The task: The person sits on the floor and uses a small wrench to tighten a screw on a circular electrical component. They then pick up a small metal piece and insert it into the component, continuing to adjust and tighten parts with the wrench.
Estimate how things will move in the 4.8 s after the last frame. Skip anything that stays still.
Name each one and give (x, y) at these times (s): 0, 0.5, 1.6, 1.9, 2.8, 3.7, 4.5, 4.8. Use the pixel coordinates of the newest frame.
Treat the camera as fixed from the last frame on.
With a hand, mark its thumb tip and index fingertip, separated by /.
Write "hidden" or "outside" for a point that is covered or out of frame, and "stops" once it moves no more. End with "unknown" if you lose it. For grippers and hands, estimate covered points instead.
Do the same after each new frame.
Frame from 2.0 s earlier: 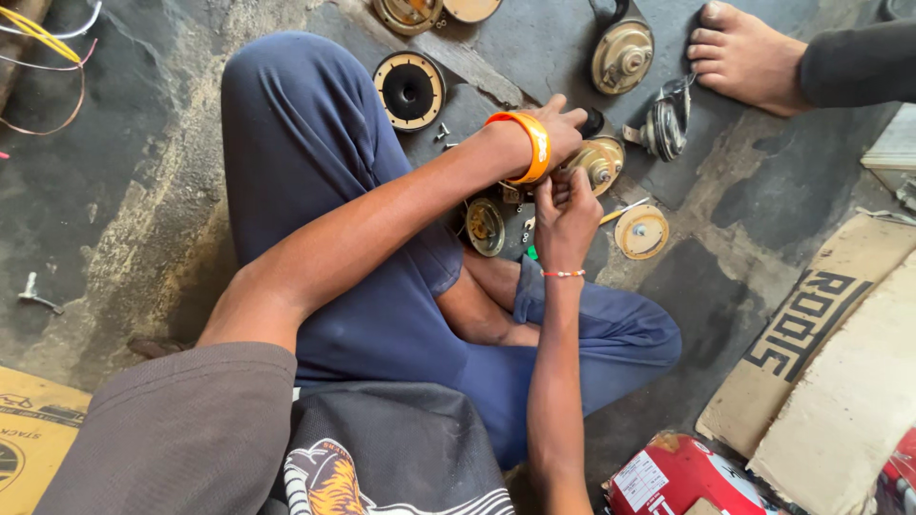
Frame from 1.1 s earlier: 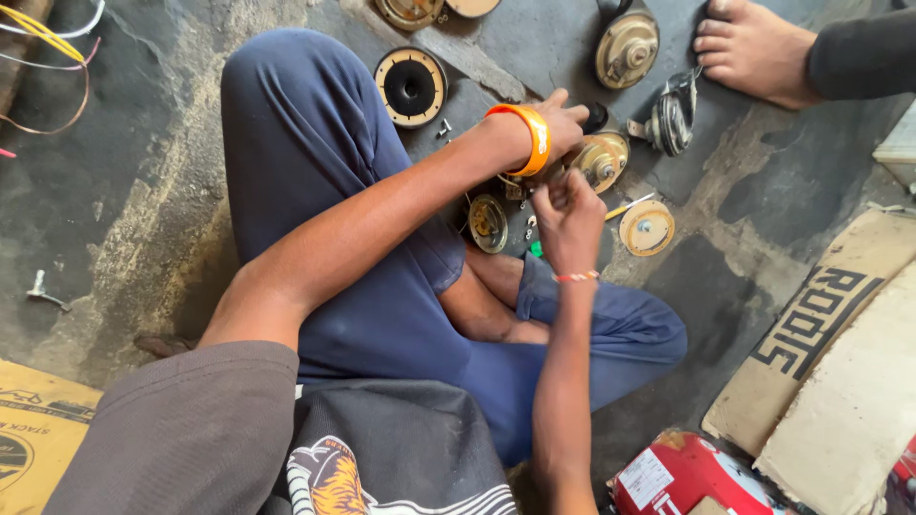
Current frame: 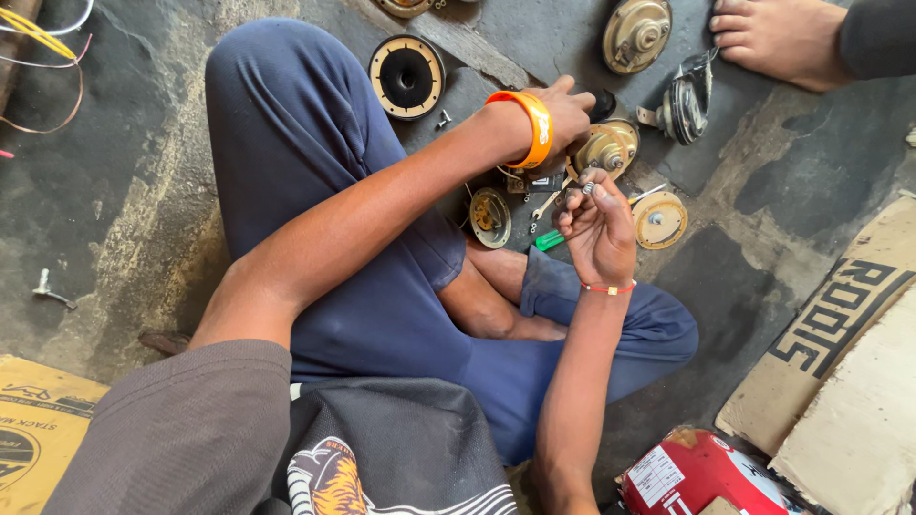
left hand: (547, 160)/(564, 158) (536, 170)/(569, 156) (552, 155)/(570, 147) (552, 156)/(571, 144) (556, 151)/(572, 139) (563, 151)/(578, 139) (552, 162)/(569, 154) (551, 163)/(566, 155)
right hand: (602, 190)/(588, 182) (564, 171)/(571, 171) (553, 161)/(564, 167) (560, 153)/(573, 162) (557, 154)/(569, 158) (562, 164)/(571, 171) (599, 193)/(597, 186) (602, 200)/(594, 185)

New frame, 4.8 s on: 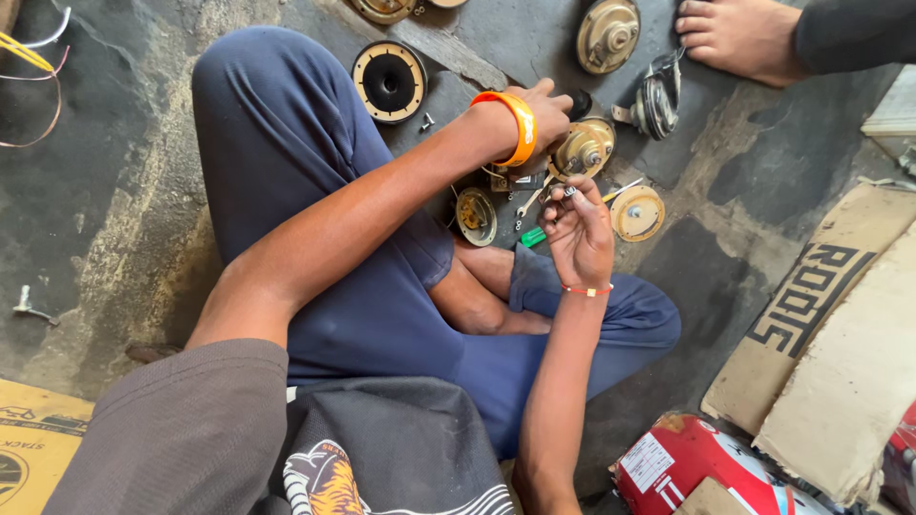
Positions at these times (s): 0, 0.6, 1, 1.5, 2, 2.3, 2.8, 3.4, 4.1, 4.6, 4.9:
small silver screw: (570, 190) (563, 190) (558, 182) (564, 188) (569, 195) (573, 199) (575, 265) (592, 297) (604, 308) (599, 293) (553, 182)
left hand: (533, 163)/(546, 155) (529, 164)/(546, 149) (535, 160)/(553, 148) (544, 160)/(558, 147) (538, 158)/(554, 140) (536, 163)/(553, 145) (534, 154)/(548, 143) (531, 154)/(544, 142) (534, 157)/(549, 142) (541, 153)/(555, 140) (545, 160)/(567, 140)
right hand: (583, 196)/(574, 182) (576, 195)/(567, 182) (567, 184)/(563, 175) (543, 167)/(550, 173) (554, 166)/(560, 169) (586, 204)/(580, 194) (592, 273)/(579, 259) (604, 310)/(589, 291) (610, 321)/(606, 313) (609, 301)/(598, 285) (556, 186)/(558, 188)

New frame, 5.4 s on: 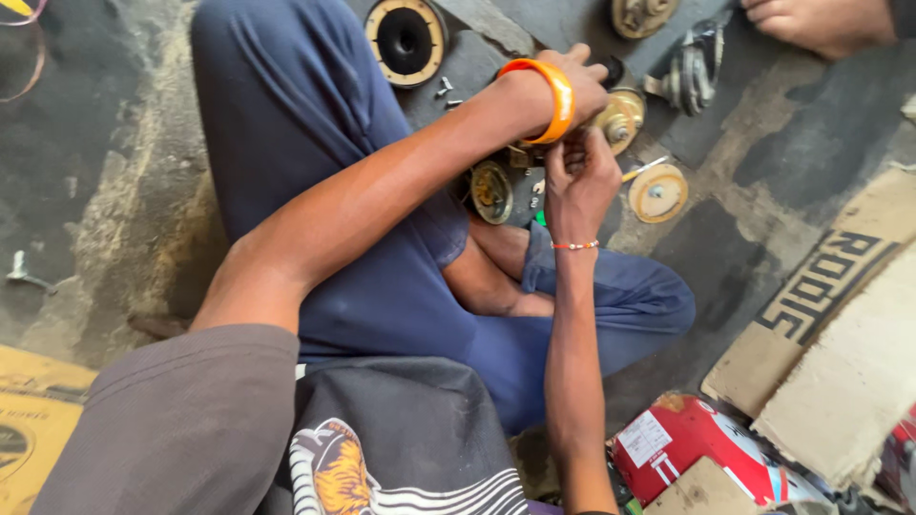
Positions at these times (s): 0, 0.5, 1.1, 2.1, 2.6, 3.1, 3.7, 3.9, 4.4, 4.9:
round brass horn housing: (491, 192) (491, 192) (491, 192) (477, 189) (474, 207) (550, 184) (567, 172) (568, 175) (582, 174) (581, 171)
small silver screw: hidden hidden hidden (626, 173) (623, 173) (611, 174) (552, 198) (553, 199) hidden hidden
left hand: (563, 128)/(578, 115) (572, 129)/(584, 112) (552, 136)/(577, 116) (459, 176)/(442, 152) (453, 206)/(457, 173) (546, 167)/(541, 153) (545, 178)/(557, 142) (549, 178)/(558, 143) (563, 187)/(582, 142) (567, 200)/(584, 141)
right hand: (560, 141)/(572, 150) (567, 137)/(576, 147) (576, 142)/(581, 148) (638, 174)/(619, 179) (636, 174)/(620, 179) (622, 178)/(618, 167) (555, 204)/(563, 195) (555, 207)/(564, 197) (618, 198)/(613, 192) (597, 191)/(593, 188)

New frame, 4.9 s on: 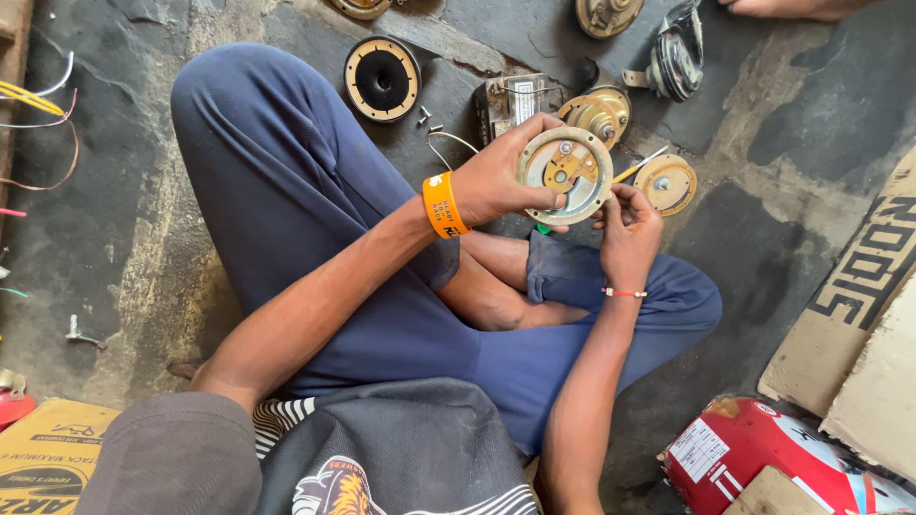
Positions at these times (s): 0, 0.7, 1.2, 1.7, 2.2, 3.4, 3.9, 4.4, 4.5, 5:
round brass horn housing: (564, 175) (557, 175) (549, 212) (559, 180) (508, 110) (516, 116) (523, 123) (527, 128) (529, 129) (537, 135)
left hand: (564, 205)/(574, 145) (553, 209)/(572, 147) (537, 218)/(557, 154) (542, 154)/(560, 145) (496, 95)/(515, 74) (513, 101)/(528, 86) (522, 103)/(536, 92) (527, 105)/(542, 92) (528, 106)/(542, 96) (538, 112)/(550, 106)
right hand: (608, 192)/(604, 190) (612, 190)/(606, 189) (591, 198)/(574, 177) (574, 208)/(583, 170) (615, 192)/(614, 191) (560, 176)/(571, 171) (598, 179)/(601, 161) (599, 184)/(596, 178) (597, 184)/(593, 177) (588, 187)/(585, 178)

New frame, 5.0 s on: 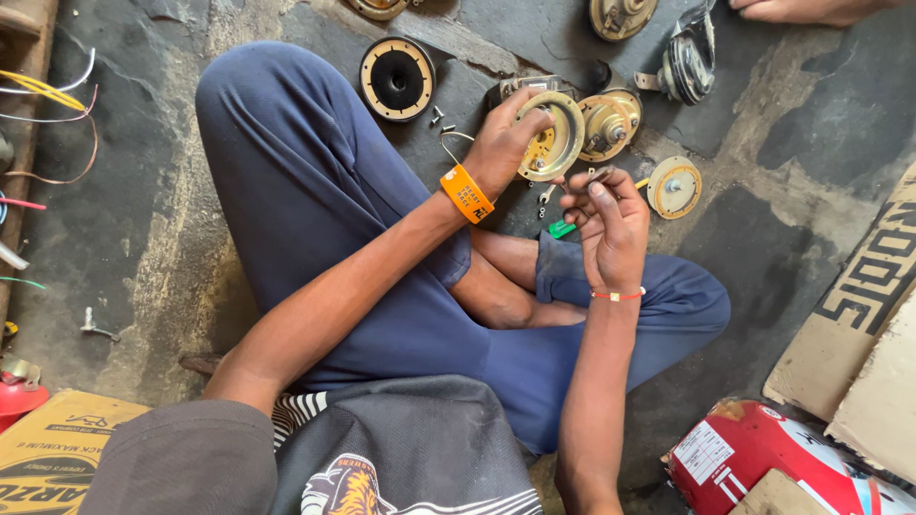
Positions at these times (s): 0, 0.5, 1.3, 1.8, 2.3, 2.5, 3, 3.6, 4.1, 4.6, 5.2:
round brass horn housing: (547, 136) (555, 140) (563, 166) (560, 174) (559, 173) (561, 174) (561, 172) (561, 174) (561, 174) stops
small dark metal contact strip: (595, 175) (588, 176) (571, 163) (559, 175) (556, 176) (555, 177) (601, 173) (554, 176) hidden hidden hidden
left hand: (549, 114)/(560, 107) (559, 119)/(572, 113) (561, 140)/(581, 140) (557, 149)/(575, 146) (563, 148)/(584, 149) (565, 152)/(583, 151) (565, 149)/(584, 148) (561, 153)/(582, 143) (560, 161)/(581, 152) (554, 168)/(577, 153) (555, 181)/(577, 144)
right hand: (597, 188)/(594, 179) (598, 186)/(604, 175) (583, 168)/(579, 151) (573, 180)/(577, 163) (569, 173)/(576, 163) (567, 172)/(573, 161) (610, 163)/(610, 147) (565, 177)/(566, 168) (555, 183)/(559, 171) (579, 171)/(596, 152) (567, 178)/(589, 151)

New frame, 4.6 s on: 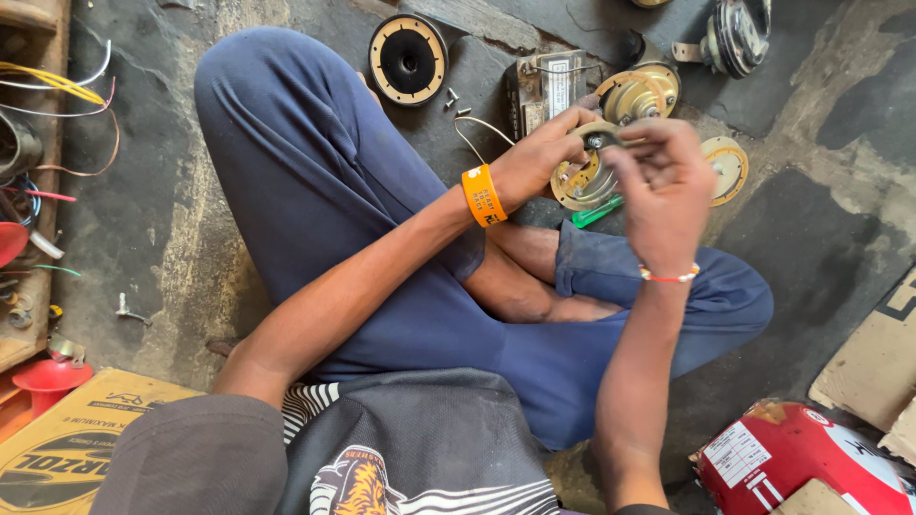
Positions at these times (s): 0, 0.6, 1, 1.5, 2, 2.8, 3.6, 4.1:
round brass horn housing: (588, 164) (593, 163) (593, 163) (594, 164) (594, 166) (592, 164) (577, 136) (536, 75)
left hand: (582, 151)/(608, 133) (582, 165)/(608, 123) (586, 169)/(610, 126) (582, 164)/(612, 126) (576, 175)/(613, 133) (577, 167)/(609, 128) (570, 132)/(591, 100) (521, 67)/(543, 38)
right hand: (607, 154)/(626, 133) (594, 162)/(619, 132) (593, 157)/(619, 130) (608, 151)/(626, 131) (608, 151)/(623, 134) (607, 150)/(622, 131) (699, 132)/(699, 124) (607, 170)/(609, 162)

